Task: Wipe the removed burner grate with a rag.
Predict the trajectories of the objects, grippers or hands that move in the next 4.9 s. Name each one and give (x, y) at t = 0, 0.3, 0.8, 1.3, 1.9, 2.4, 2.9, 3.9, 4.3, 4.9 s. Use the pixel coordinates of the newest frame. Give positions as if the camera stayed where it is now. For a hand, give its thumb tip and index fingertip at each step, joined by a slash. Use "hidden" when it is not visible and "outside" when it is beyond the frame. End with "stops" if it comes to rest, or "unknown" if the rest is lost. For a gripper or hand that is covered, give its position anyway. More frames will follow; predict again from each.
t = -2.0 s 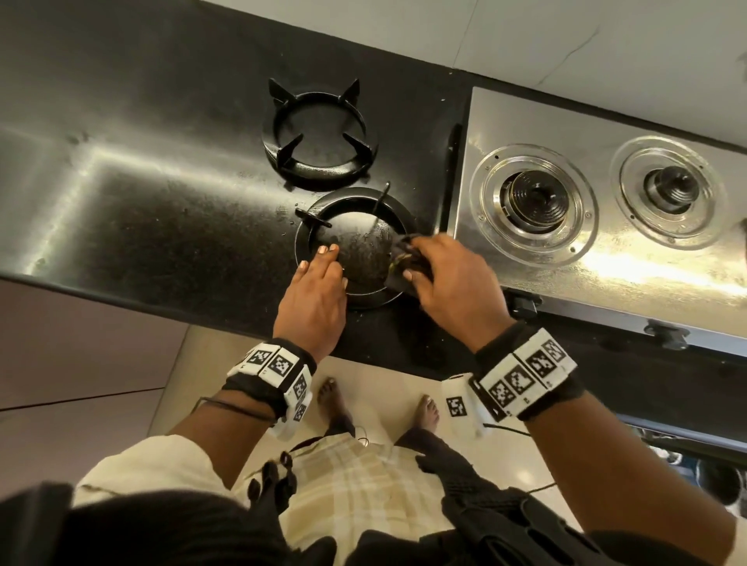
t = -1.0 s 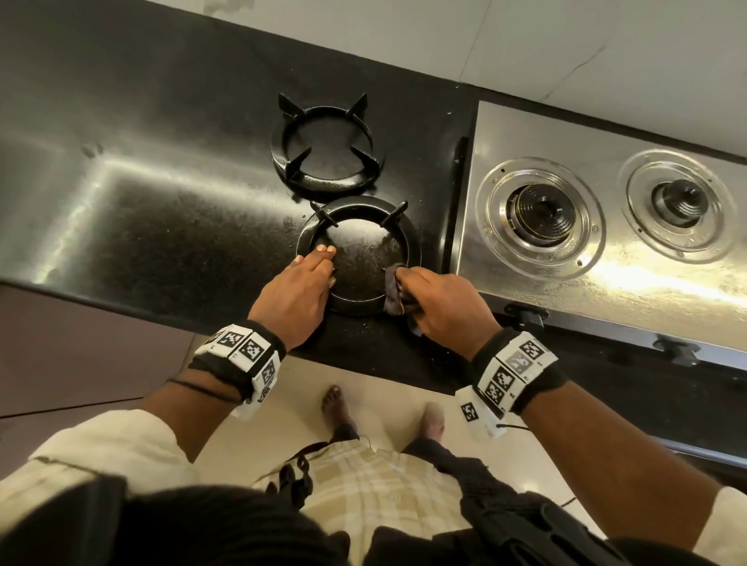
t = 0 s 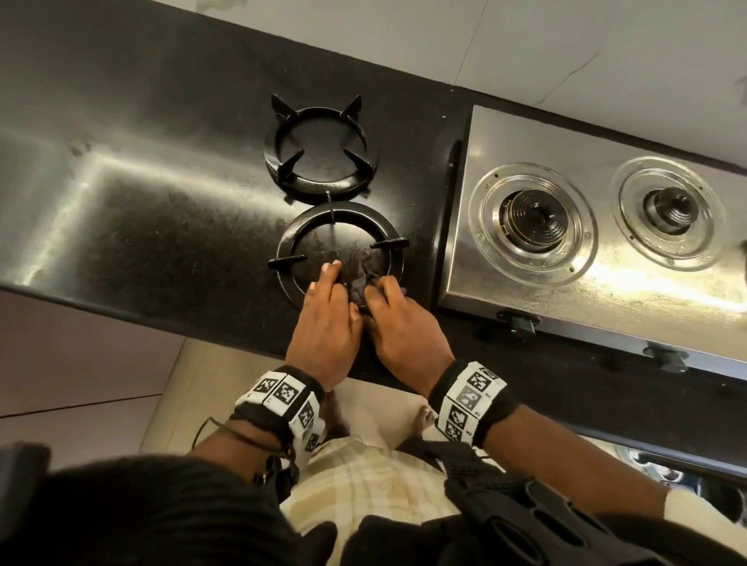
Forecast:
black round burner grate: (340, 259) (349, 258) (354, 259) (357, 269) (351, 263) (351, 258) (351, 268) (354, 263) (357, 265) (355, 270)
dark gray rag: (365, 286) (387, 264) (367, 288) (412, 280) (373, 310) (378, 310) (421, 297) (380, 291) (400, 287) (390, 304)
left hand: (353, 306)/(351, 302) (357, 305)/(355, 308) (349, 304)/(347, 288) (333, 310)/(334, 300) (309, 289)/(326, 269) (308, 282)/(324, 259) (322, 278)/(317, 256) (358, 310)/(342, 317) (351, 309)/(337, 319) (331, 310)/(328, 310)
right hand: (365, 318)/(365, 294) (390, 279)/(397, 267) (368, 323)/(373, 303) (417, 297)/(424, 276) (372, 293)/(385, 303) (386, 305)/(391, 312) (421, 301)/(448, 266) (375, 317)/(379, 299) (406, 291)/(407, 270) (385, 289)/(403, 292)

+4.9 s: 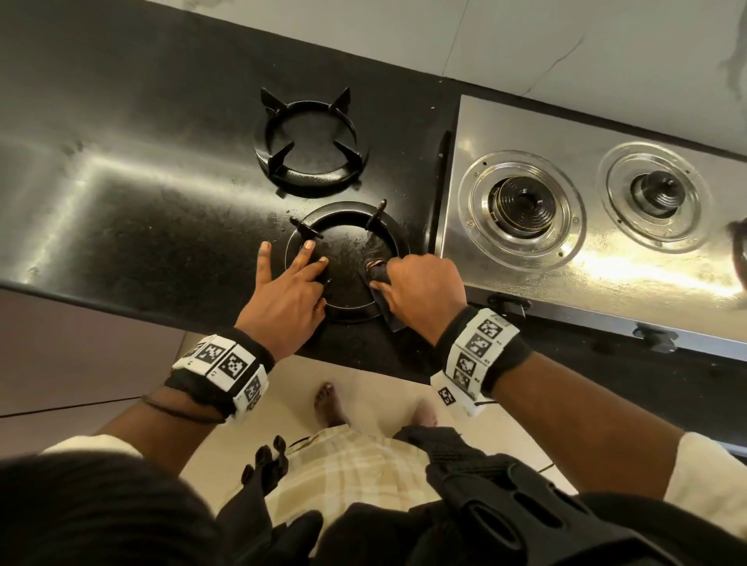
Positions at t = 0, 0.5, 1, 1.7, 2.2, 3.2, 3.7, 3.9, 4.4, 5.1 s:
black round burner grate: (347, 260) (348, 262) (341, 258) (335, 265) (331, 264) (343, 267) stops
dark gray rag: (382, 292) (367, 299) (415, 267) (372, 277) (368, 291) (373, 303) (375, 313) (401, 279) (377, 264) (394, 238)
left hand: (324, 300)/(321, 301) (305, 292)/(302, 290) (352, 292)/(336, 285) (353, 297)/(342, 308) (337, 289)/(328, 300) (336, 294)/(328, 300) (316, 284)/(310, 289) (308, 280)/(300, 281) (307, 287)/(305, 289) (310, 283)/(307, 285)
right hand: (377, 277)/(394, 280) (375, 317)/(370, 277) (408, 271)/(426, 246) (375, 297)/(376, 277) (347, 323)/(342, 300) (377, 283)/(387, 270) (373, 305)/(373, 277) (394, 270)/(408, 231) (380, 235)/(393, 235) (405, 225)/(402, 207)

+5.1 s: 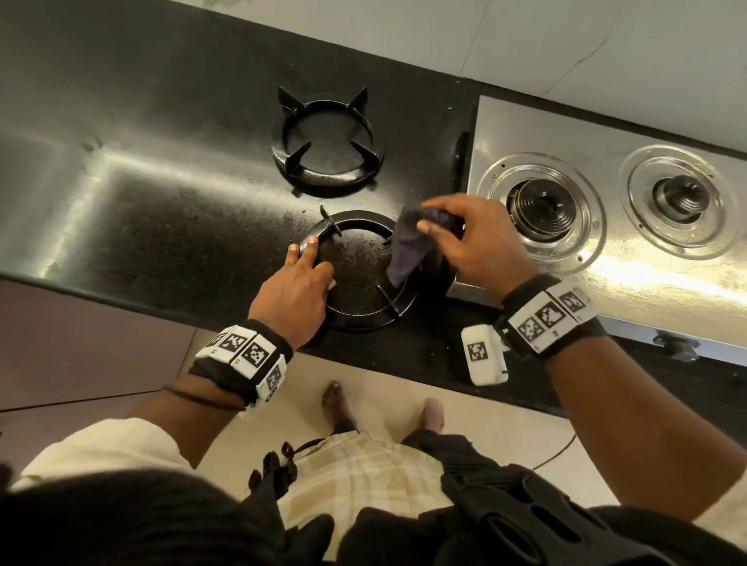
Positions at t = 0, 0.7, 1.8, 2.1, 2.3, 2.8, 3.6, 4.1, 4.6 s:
black round burner grate: (358, 268) (366, 265) (386, 232) (568, 201) (689, 208) outside outside outside (720, 193)
dark gray rag: (412, 240) (370, 233) (435, 308) (639, 256) outside outside outside outside outside
left hand: (326, 284)/(322, 286) (335, 282)/(332, 277) (352, 258)/(346, 268) (534, 216)/(521, 223) (686, 191)/(663, 200) outside outside outside (729, 185)/(699, 193)
right hand: (424, 227)/(420, 209) (383, 220)/(372, 200) (431, 277)/(439, 285) (621, 248)/(617, 248) outside outside outside outside outside

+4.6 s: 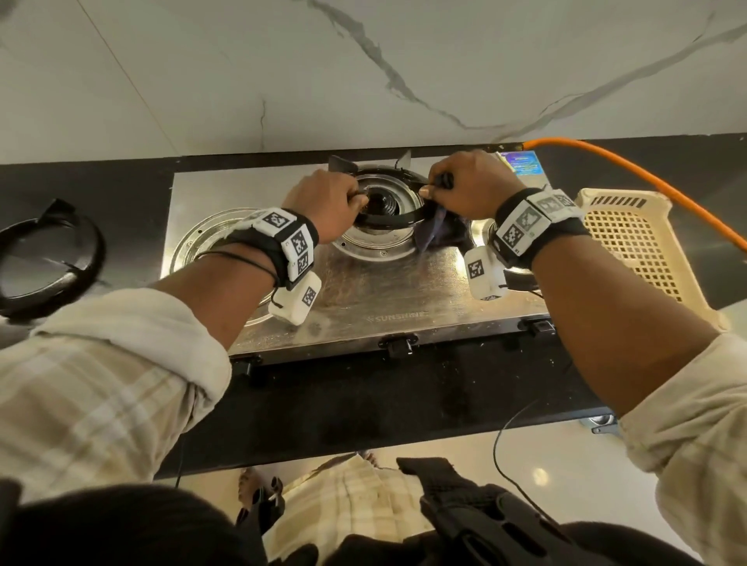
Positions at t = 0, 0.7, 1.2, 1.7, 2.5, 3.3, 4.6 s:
black round burner grate: (388, 197) (377, 211) stops
black round burner grate: (42, 265) (42, 265) (42, 265) (42, 265) (48, 263) (85, 364) (100, 377)
dark gray rag: (439, 228) (425, 253) (458, 235) (340, 238) (14, 352) (75, 400) (87, 423)
left hand: (365, 194)/(352, 207) (355, 229)/(343, 234) (343, 250)/(333, 237) (285, 254)/(276, 247) outside (53, 429)/(60, 398) (69, 461)/(69, 412)
right hand: (425, 186)/(434, 190) (413, 220)/(423, 215) (470, 199)/(471, 202) (344, 193)/(347, 197) outside/(12, 324) (94, 426)/(91, 382) (81, 453)/(89, 418)

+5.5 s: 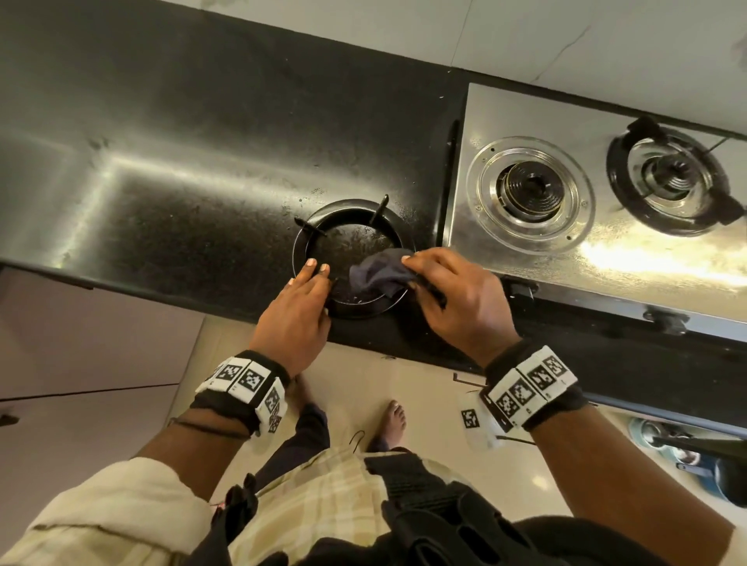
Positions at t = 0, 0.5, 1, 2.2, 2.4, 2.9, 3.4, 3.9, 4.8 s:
dark gray rag: (381, 273) (376, 272) (371, 267) (401, 326) (416, 287) (375, 285) (383, 294) (409, 259) (379, 294)
left hand: (326, 305)/(326, 263) (327, 295)/(327, 272) (327, 292)/(327, 267) (310, 273)/(314, 252) (352, 283)/(331, 246) (379, 303)/(365, 288) (378, 301)/(363, 286) (374, 303)/(357, 281) (368, 305)/(352, 271)
right hand: (413, 286)/(410, 254) (389, 289)/(398, 269) (380, 273)/(390, 263) (408, 326)/(401, 320) (427, 288)/(426, 278) (396, 302)/(388, 282) (392, 326)/(383, 306) (418, 271)/(420, 249) (377, 323)/(371, 296)

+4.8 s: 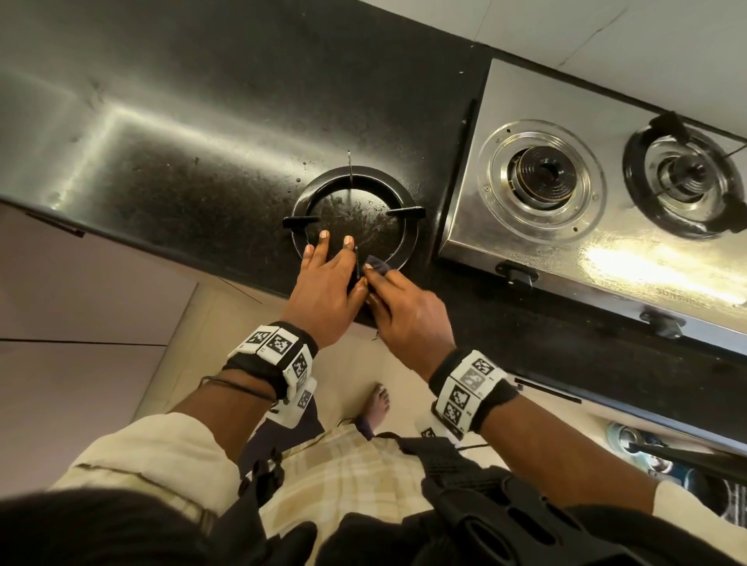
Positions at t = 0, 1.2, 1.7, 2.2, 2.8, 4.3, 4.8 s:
black round burner grate: (354, 223) (351, 219) (356, 223) (358, 228) (358, 225) (334, 218) (336, 218)
dark gray rag: (376, 266) (398, 243) (384, 233) (406, 269) (369, 257) (361, 251) (384, 228)
left hand: (363, 277)/(350, 241) (334, 250)/(328, 218) (332, 251)/(328, 220) (330, 253)/(329, 223) (322, 247)/(329, 217) (359, 274)/(344, 255) (357, 273)/(343, 256)
right hand: (370, 295)/(368, 268) (374, 223)/(400, 232) (385, 229)/(396, 236) (401, 279)/(398, 240) (380, 234)/(391, 251) (376, 278)/(370, 245) (399, 242)/(401, 213)

